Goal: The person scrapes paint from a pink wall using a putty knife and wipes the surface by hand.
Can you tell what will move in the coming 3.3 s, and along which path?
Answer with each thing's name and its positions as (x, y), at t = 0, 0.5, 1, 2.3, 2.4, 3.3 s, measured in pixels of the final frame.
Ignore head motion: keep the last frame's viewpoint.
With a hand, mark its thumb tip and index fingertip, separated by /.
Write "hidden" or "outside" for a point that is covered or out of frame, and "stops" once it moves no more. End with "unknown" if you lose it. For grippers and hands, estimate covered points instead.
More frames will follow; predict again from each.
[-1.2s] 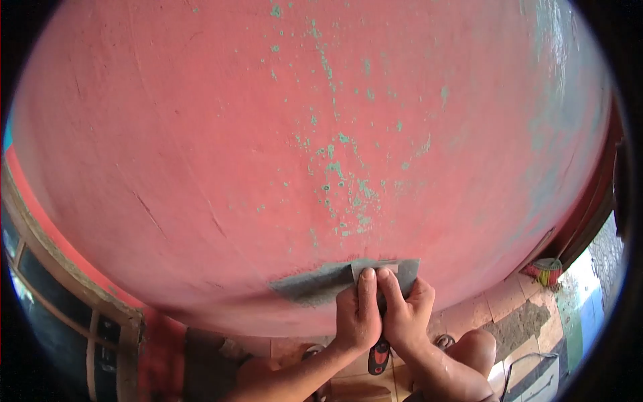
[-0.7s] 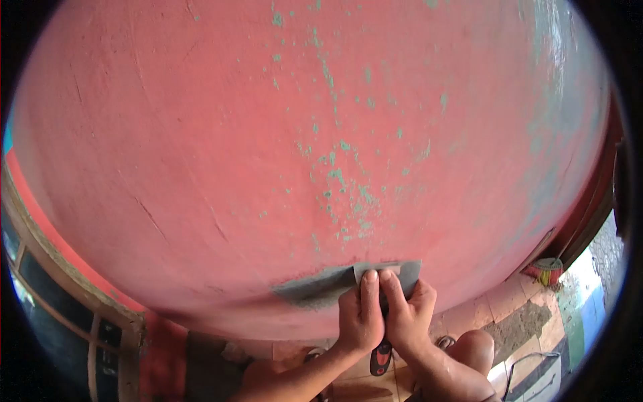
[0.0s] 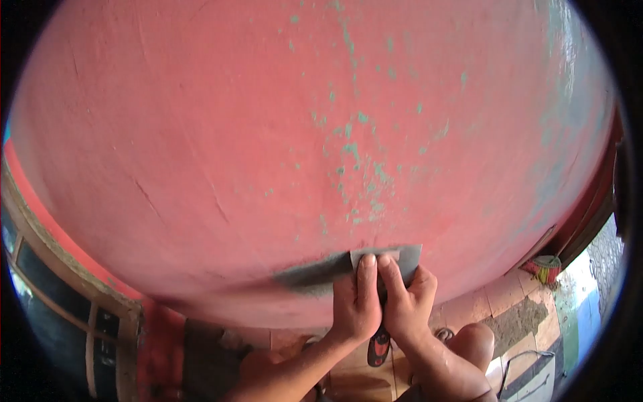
putty knife with black and red handle: (383, 293) (383, 293) (381, 293) (355, 304) (347, 309) (490, 254)
left hand: (370, 260)/(385, 276) (368, 261)/(385, 277) (365, 264)/(380, 279) (337, 266)/(360, 279) (331, 275)/(353, 285) (325, 271)/(255, 246)
right hand: (387, 259)/(379, 264) (386, 258)/(379, 263) (382, 260)/(376, 266) (355, 267)/(351, 272) (349, 274)/(345, 277) (510, 212)/(493, 217)

